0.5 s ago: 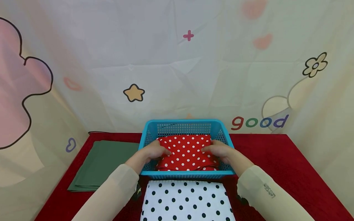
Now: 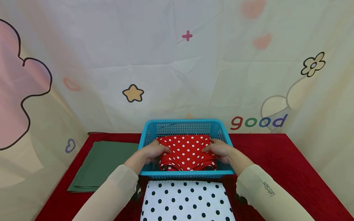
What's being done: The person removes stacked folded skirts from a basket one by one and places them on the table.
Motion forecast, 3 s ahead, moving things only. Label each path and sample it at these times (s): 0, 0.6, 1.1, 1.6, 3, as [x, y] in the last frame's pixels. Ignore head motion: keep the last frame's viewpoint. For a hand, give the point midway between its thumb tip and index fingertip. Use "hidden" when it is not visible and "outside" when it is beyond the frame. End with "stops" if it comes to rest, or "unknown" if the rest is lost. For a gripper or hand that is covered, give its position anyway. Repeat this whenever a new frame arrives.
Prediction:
red polka-dot folded skirt: [187, 152] [187, 150] [188, 145] [195, 140] [232, 134]
left hand: [170, 145] [168, 140] [165, 134] [170, 130] [201, 124]
right hand: [204, 143] [204, 140] [209, 133] [217, 128] [254, 123]

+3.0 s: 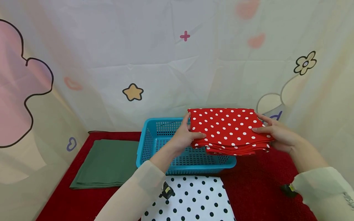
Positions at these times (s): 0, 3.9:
red polka-dot folded skirt: [229, 130] [270, 164]
left hand: [199, 121] [255, 168]
right hand: [250, 120] [281, 150]

